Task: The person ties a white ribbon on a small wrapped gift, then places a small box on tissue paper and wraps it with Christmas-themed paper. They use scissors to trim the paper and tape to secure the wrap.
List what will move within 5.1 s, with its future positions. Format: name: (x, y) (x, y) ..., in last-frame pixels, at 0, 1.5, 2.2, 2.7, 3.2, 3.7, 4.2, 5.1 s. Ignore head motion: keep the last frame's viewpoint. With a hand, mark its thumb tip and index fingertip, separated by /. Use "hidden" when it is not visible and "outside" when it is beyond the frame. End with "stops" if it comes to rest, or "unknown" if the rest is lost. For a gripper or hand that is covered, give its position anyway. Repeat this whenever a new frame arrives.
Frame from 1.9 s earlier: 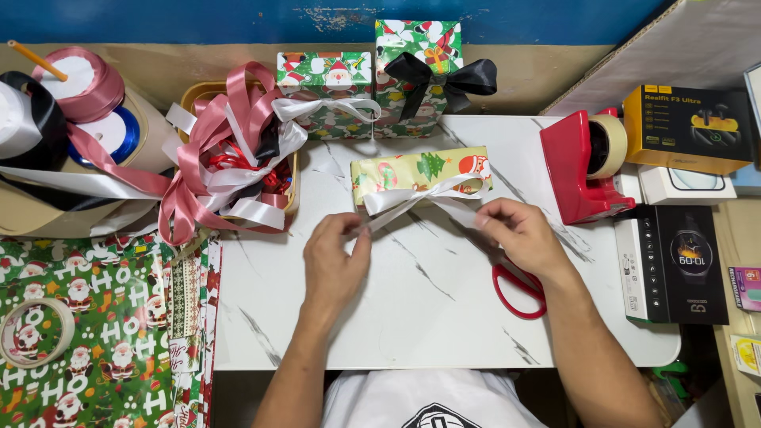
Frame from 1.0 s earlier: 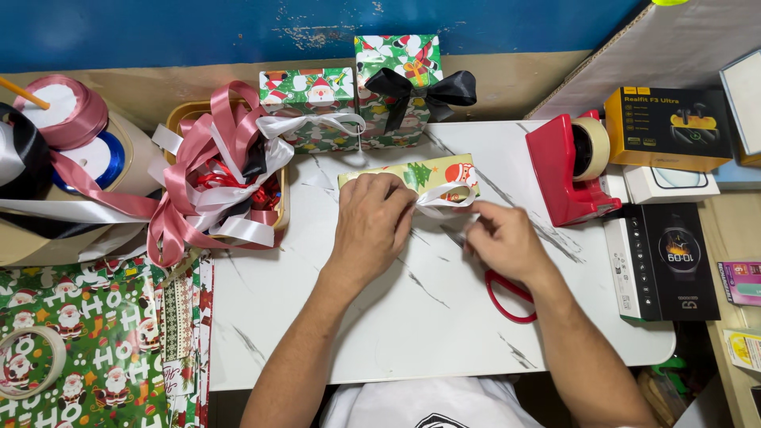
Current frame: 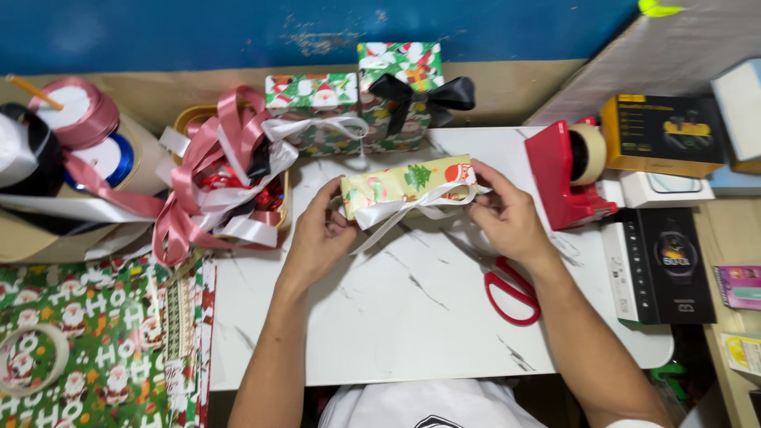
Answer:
yellow wrapped gift with white ribbon bow: (409, 190) (503, 113) (462, 142) stops
green Santa HO HO wrapping paper: (81, 347) (81, 347) (81, 347) (81, 347) (81, 347) (81, 347) (81, 347) outside
thin whitish tape roll: (31, 359) (31, 359) (31, 359) (31, 359) (31, 359) (31, 359) (31, 359) (29, 385)
left hand: (354, 232)/(342, 180) (433, 150)/(423, 130) (388, 272)/(383, 253) (245, 358)/(234, 347) (275, 335)/(265, 321) (285, 334)/(274, 322) (145, 408)/(77, 410) outside
right hand: (472, 208)/(473, 165) (510, 167)/(556, 127) (439, 257)/(434, 239) (307, 217)/(312, 211) (341, 276)/(335, 257) (301, 174)/(300, 164) (269, 265)/(271, 260) (37, 426)/(38, 415)

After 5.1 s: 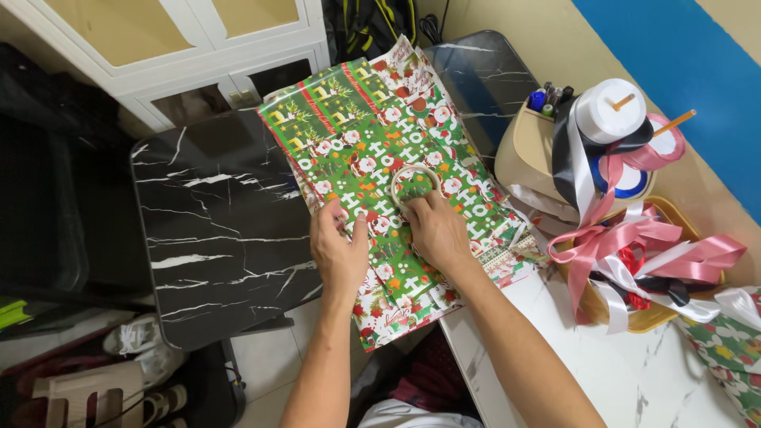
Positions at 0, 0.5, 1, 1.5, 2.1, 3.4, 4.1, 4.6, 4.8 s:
red-handled scissors: hidden hidden hidden hidden hidden hidden outside (575, 365) (504, 253)
green reindeer wrapping paper with white back: (323, 103) (323, 103) (345, 174) (353, 168) (257, 152) outside outside outside outside
green Santa HO HO wrapping paper: (398, 202) (402, 186) (428, 176) (432, 170) (434, 169) (400, 191) stops
thin whitish tape roll: (415, 187) (417, 182) (421, 186) (425, 179) (426, 181) (432, 191) stops
left hand: (364, 217)/(335, 199) (375, 208)/(335, 183) (335, 187)/(311, 172) (343, 155)/(332, 163) (215, 179)/(213, 172) outside outside outside outside
right hand: (407, 212)/(410, 207) (411, 205)/(418, 202) (409, 207)/(418, 202) (416, 196)/(424, 198) (418, 200)/(420, 194) outside outside (557, 364)/(574, 355) (501, 249)/(512, 239)

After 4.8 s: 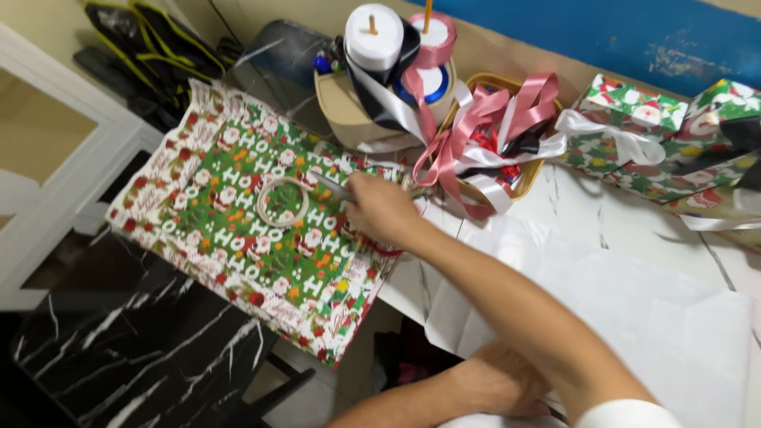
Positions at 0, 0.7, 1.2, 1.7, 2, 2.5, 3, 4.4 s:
green reindeer wrapping paper with white back: (606, 309) (598, 319) (588, 311) (572, 301) (587, 319) (641, 338) stops
light blue Realfit box: outside outside outside (739, 314) (622, 307) (667, 298) (745, 305) (745, 305)
left hand: (545, 412)/(561, 372) (576, 396)/(586, 358) (580, 374)/(585, 346) (571, 354)/(589, 340) (493, 280)/(470, 238) (548, 296)/(549, 272) (685, 343)/(701, 317) (548, 339)/(538, 297)
right hand: (353, 206)/(356, 192) outside outside (746, 401)/(743, 368) (624, 372)/(623, 354) (637, 368)/(683, 329) (739, 385)/outside outside

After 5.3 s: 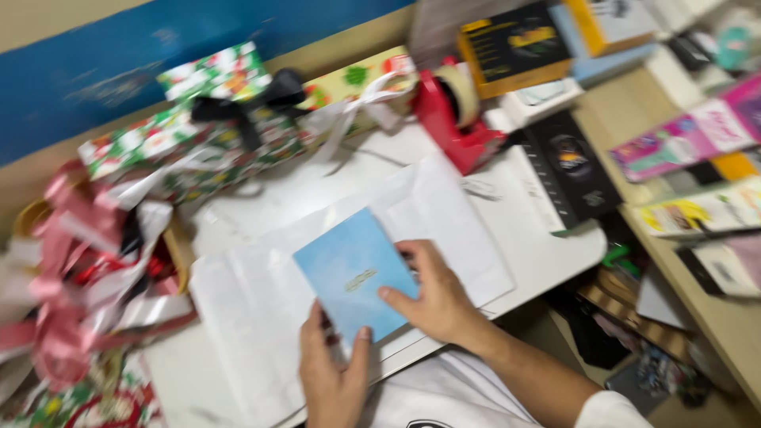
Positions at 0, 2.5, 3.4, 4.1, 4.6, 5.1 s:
green reindeer wrapping paper with white back: (339, 285) (339, 285) (360, 285) (355, 312) (349, 328) (353, 306)
light blue Realfit box: (357, 276) (580, 31) stops
black and yellow earbuds box: (514, 50) (480, 69) (515, 53) (439, 270) stops
left hand: (364, 329)/(316, 298) (243, 353)/(203, 347) (249, 367)/(215, 354) (229, 395)/(196, 385) outside/(210, 415) (419, 342)/(385, 294)
right hand: (384, 292)/(398, 247) (502, 74)/(537, 71) (562, 45)/(582, 36) (449, 237)/(438, 220) (452, 290)/(479, 235) (466, 255)/(483, 236)

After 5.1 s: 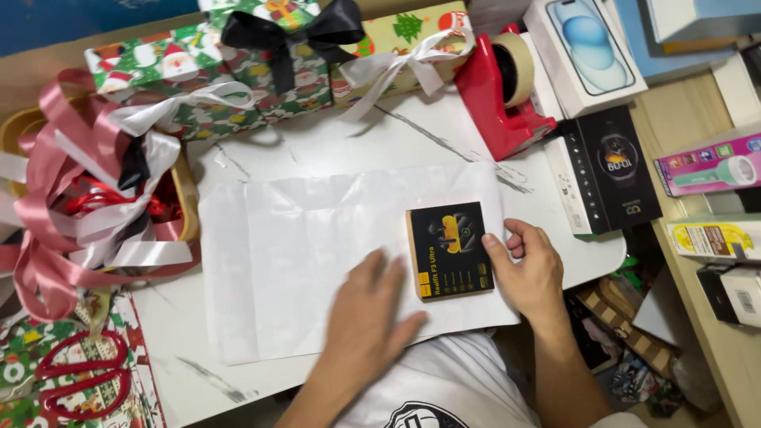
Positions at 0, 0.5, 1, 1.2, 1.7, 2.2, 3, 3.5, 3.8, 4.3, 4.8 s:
green reindeer wrapping paper with white back: (351, 262) (369, 253) (353, 256) (349, 257) (369, 253) (362, 252) (325, 248) (333, 252) (356, 236) (352, 231) (365, 220)
black and yellow earbuds box: (451, 251) (455, 249) (427, 249) (425, 251) (426, 246) (422, 247) (364, 271) (371, 301) (374, 296) (374, 284) (374, 284)
left hand: (419, 318)/(395, 263) (428, 307)/(430, 213) (400, 300)/(400, 215) (406, 302)/(401, 230) (440, 290)/(433, 258) (433, 295)/(405, 243) (314, 319)/(327, 282) (347, 348)/(318, 295) (326, 325)/(305, 281) (308, 370)/(313, 377) (312, 305)/(298, 287)
right hand: (486, 239)/(508, 223) (495, 231)/(494, 227) (437, 249)/(434, 241) (438, 250)/(436, 234) (515, 223)/(498, 202) (494, 195)/(484, 196) (430, 275)/(416, 274) (440, 305)/(427, 293) (459, 318)/(437, 311) (440, 279)/(437, 289) (437, 271)/(439, 278)

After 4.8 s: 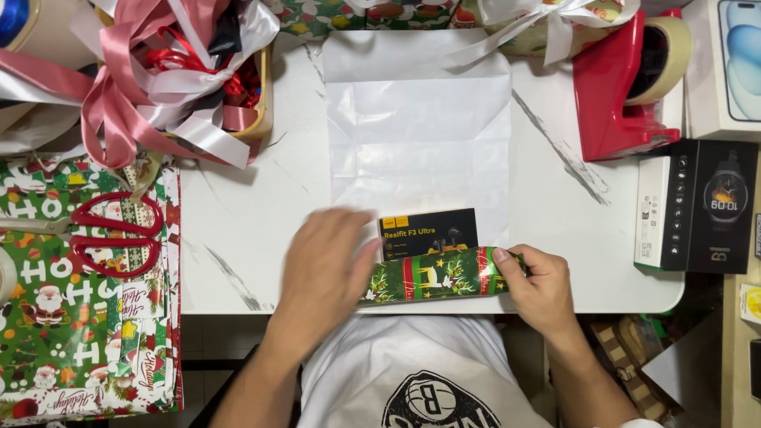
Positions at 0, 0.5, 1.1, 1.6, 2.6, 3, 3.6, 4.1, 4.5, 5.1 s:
green reindeer wrapping paper with white back: (419, 178) (417, 172) (421, 171) (422, 175) (421, 179) (424, 182) (441, 177) (488, 200) (436, 237) (434, 242)
black and yellow earbuds box: (429, 238) (439, 241) (440, 240) (437, 245) (427, 251) (431, 258) (433, 243) hidden hidden hidden
left hand: (378, 246)/(367, 223) (425, 234)/(435, 217) (428, 274)/(438, 212) (430, 276)/(434, 210) (426, 305)/(425, 269) (402, 113)/(403, 59) (416, 84)/(417, 83) (447, 239)/(447, 228) (414, 312)/(416, 284) (429, 212)/(403, 219)
right hand: (497, 252)/(493, 259) (498, 261)/(496, 268) (507, 257)/(503, 260) (458, 270)/(459, 243) (455, 304)/(454, 243) (450, 308)/(456, 245) (438, 308)/(451, 257) (434, 261)/(432, 224) (439, 269)/(436, 229) (439, 267)/(437, 227)

